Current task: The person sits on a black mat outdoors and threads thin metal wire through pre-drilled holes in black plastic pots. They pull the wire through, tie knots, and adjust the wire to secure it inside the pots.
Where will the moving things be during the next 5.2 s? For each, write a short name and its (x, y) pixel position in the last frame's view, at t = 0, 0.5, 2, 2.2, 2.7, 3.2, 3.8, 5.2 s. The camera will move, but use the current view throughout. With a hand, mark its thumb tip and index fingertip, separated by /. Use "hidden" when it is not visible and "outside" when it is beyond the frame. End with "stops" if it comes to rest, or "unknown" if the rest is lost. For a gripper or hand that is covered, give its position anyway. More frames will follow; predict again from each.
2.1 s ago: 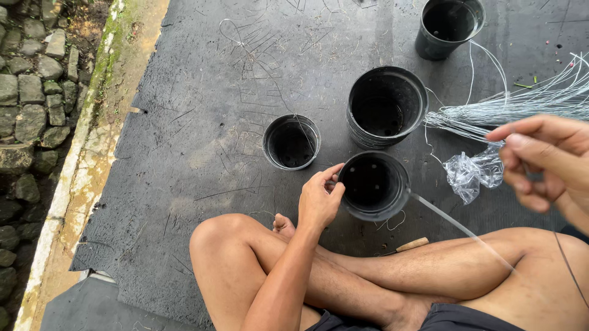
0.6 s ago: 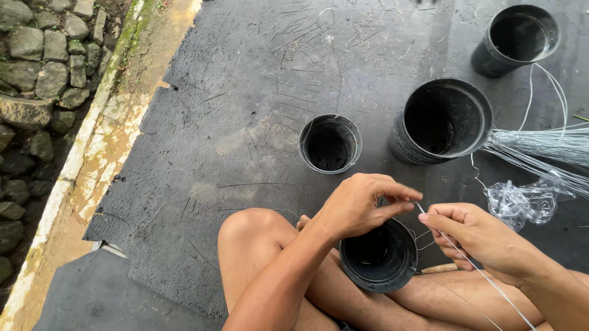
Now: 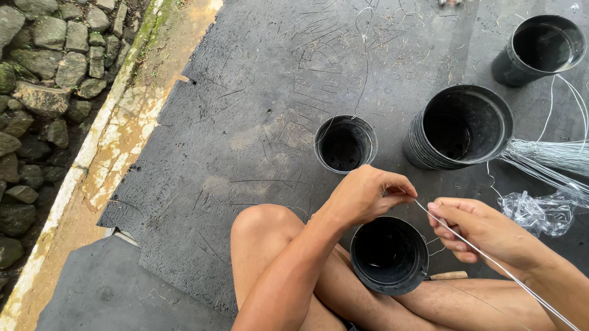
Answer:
three-strand metal wire hanger: (502, 268) (515, 253) outside outside outside (527, 286) (507, 276) (499, 257)
left hand: (412, 199)/(415, 194) (415, 189)/(414, 185) (407, 178)/(405, 172) (409, 178)/(406, 171) (436, 204)/(437, 196) (424, 205)/(421, 204) (419, 203)/(416, 204) (375, 222)/(371, 217)
right hand: (429, 205)/(437, 230) (439, 198)/(452, 216) (459, 187)/(457, 179) (469, 190)/(468, 183) (425, 235)/(418, 223) (416, 240)/(406, 228) (420, 259)/(433, 249) (395, 207)/(402, 210)

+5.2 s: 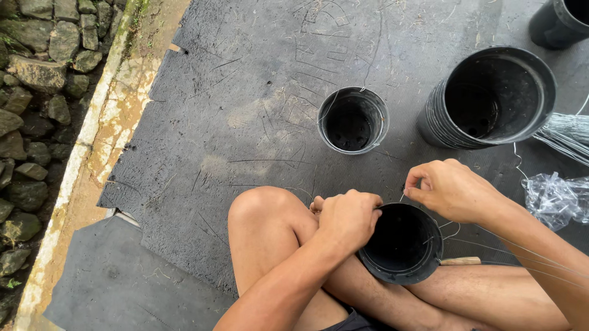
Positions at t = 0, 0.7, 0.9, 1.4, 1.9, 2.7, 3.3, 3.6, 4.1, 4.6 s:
black plastic pot: (399, 244) (405, 221) (406, 220) (407, 219) (397, 215) (402, 215) (404, 220) (402, 222) (409, 228) (406, 233)
three-strand metal wire hanger: (525, 253) (516, 245) (517, 243) (517, 244) (518, 238) (517, 213) (518, 212) (513, 212) (504, 210) (509, 225)
left hand: (383, 209)/(379, 203) (413, 182)/(413, 178) (413, 181)/(413, 177) (411, 180)/(410, 177) (404, 177)/(415, 176) (409, 180)/(413, 170) (413, 181)/(409, 178) (413, 179)/(407, 178) (411, 184)/(406, 184) (410, 190)/(407, 188)
right hand: (406, 192)/(414, 195) (433, 183)/(440, 186) (430, 183)/(437, 185) (435, 184)/(431, 186) (439, 198)/(428, 185) (422, 178)/(418, 178) (420, 179)/(417, 179) (418, 182)/(414, 179) (416, 183)/(419, 182) (417, 195)/(420, 192)

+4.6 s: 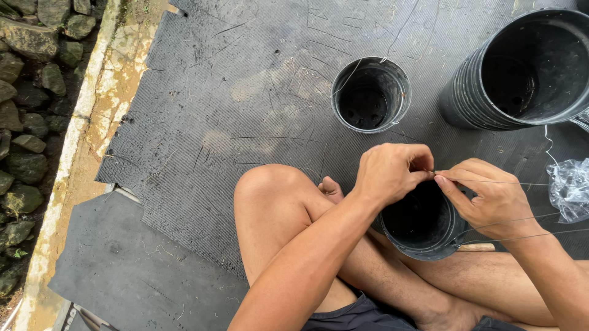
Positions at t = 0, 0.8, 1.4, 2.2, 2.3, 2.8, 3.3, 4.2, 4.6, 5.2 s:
black plastic pot: (422, 218) (427, 220) (486, 213) (496, 248) (492, 246) (483, 243) (481, 243) (492, 243) (488, 236) (493, 233)
three-strand metal wire hanger: (543, 214) (542, 202) outside outside outside (569, 234) (566, 222) (572, 178) (578, 108) (484, 149)
left hand: (432, 173)/(428, 170) (427, 176)/(427, 170) (459, 172)/(454, 168) (474, 208)/(469, 205) (469, 205)/(465, 203) (462, 204)/(460, 197) (467, 202)/(467, 196) (467, 201)/(472, 191) (455, 195)/(458, 185) (461, 202)/(462, 194)
right hand: (439, 179)/(441, 175) (445, 185)/(435, 172) (557, 204)/(544, 211) (482, 211)/(478, 211) (479, 212)/(476, 210) (473, 205)/(472, 202) (477, 202)/(474, 198) (492, 200)/(488, 187) (485, 198)/(481, 184) (483, 195)/(478, 182)

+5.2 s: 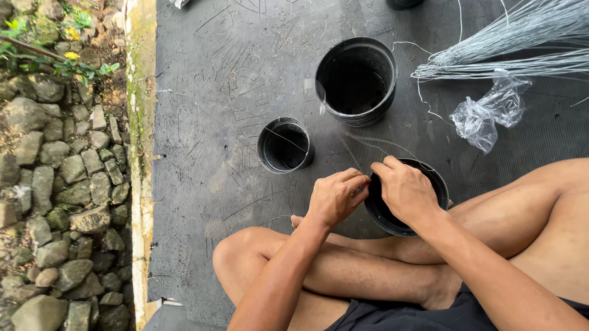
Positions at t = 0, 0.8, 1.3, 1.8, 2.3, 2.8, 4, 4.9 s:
black plastic pot: (406, 197) (409, 198) (422, 199) (427, 199) (423, 199) (417, 201) (391, 165) (393, 153)
three-strand metal wire hanger: (359, 143) (361, 136) (392, 128) (406, 89) (398, 119) (404, 105) (413, 81) (395, 88)
left hand: (368, 187)/(366, 180) (369, 185)/(372, 182) (377, 184)/(376, 178) (386, 178)/(381, 177) (380, 181)/(376, 178) (386, 190)/(378, 185) (396, 166)/(398, 163) (366, 184)/(367, 179)
right hand: (381, 173)/(375, 165) (386, 177)/(378, 171) (392, 181)/(386, 168) (392, 175)/(388, 168) (389, 176)/(385, 171) (419, 195)/(420, 186) (429, 161)/(429, 149) (425, 168)/(433, 155)

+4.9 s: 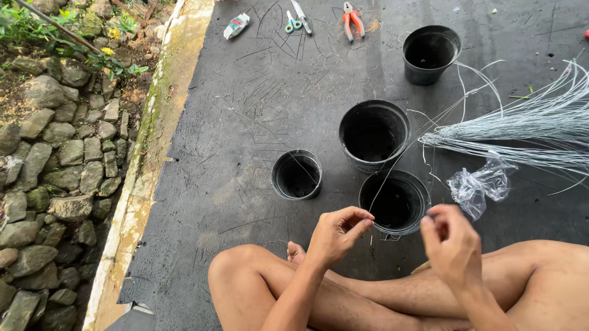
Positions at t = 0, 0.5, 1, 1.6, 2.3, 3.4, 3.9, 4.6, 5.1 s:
black plastic pot: (394, 202) (394, 202) (394, 202) (397, 201) (408, 202) (407, 203) (401, 204) (395, 200) (395, 200)
three-strand metal wire hanger: (410, 147) (404, 151) (399, 138) (381, 157) (412, 180) (435, 183) (430, 163) (439, 183) (425, 191)
left hand: (371, 223)/(372, 219) (360, 221)/(361, 219) (378, 242)/(380, 236) (371, 225)/(368, 220) (364, 214)/(363, 210) (367, 211)/(366, 206) (362, 214)/(365, 210) (369, 227)/(373, 217) (347, 199)/(355, 211)
right hand: (423, 220)/(431, 211) (364, 247)/(367, 233) (380, 248)/(375, 244) (390, 231)/(387, 219) (384, 226)/(385, 219) (379, 225)/(380, 216) (374, 230)/(378, 216) (389, 212)/(385, 212) (376, 221)/(377, 207)

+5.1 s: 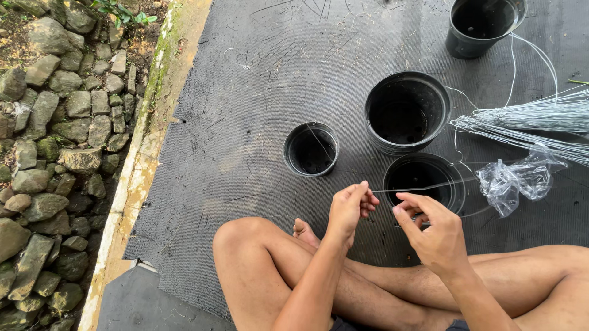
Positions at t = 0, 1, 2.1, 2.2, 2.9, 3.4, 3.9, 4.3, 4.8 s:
black plastic pot: (423, 188) (436, 184) (427, 188) (428, 187) (425, 185) (427, 185) (420, 186) (414, 189) (419, 188)
three-strand metal wire hanger: (456, 182) (468, 167) (454, 201) (455, 200) (453, 186) (452, 192) (430, 188) (420, 169) (432, 155)
left hand: (365, 183)/(372, 195) (391, 195)/(386, 211) (420, 212)/(417, 232) (420, 214)/(415, 233) (410, 210)/(409, 228) (411, 218)/(404, 221) (397, 205)/(392, 222) (387, 204)/(387, 214) (391, 200)/(391, 210)
right hand: (397, 211)/(399, 195) (423, 218)/(420, 209) (450, 216)/(445, 219) (449, 216)/(444, 220) (438, 218)/(435, 220) (428, 222)/(424, 220) (417, 224)/(409, 220) (410, 224)/(403, 221) (410, 219)/(402, 218)

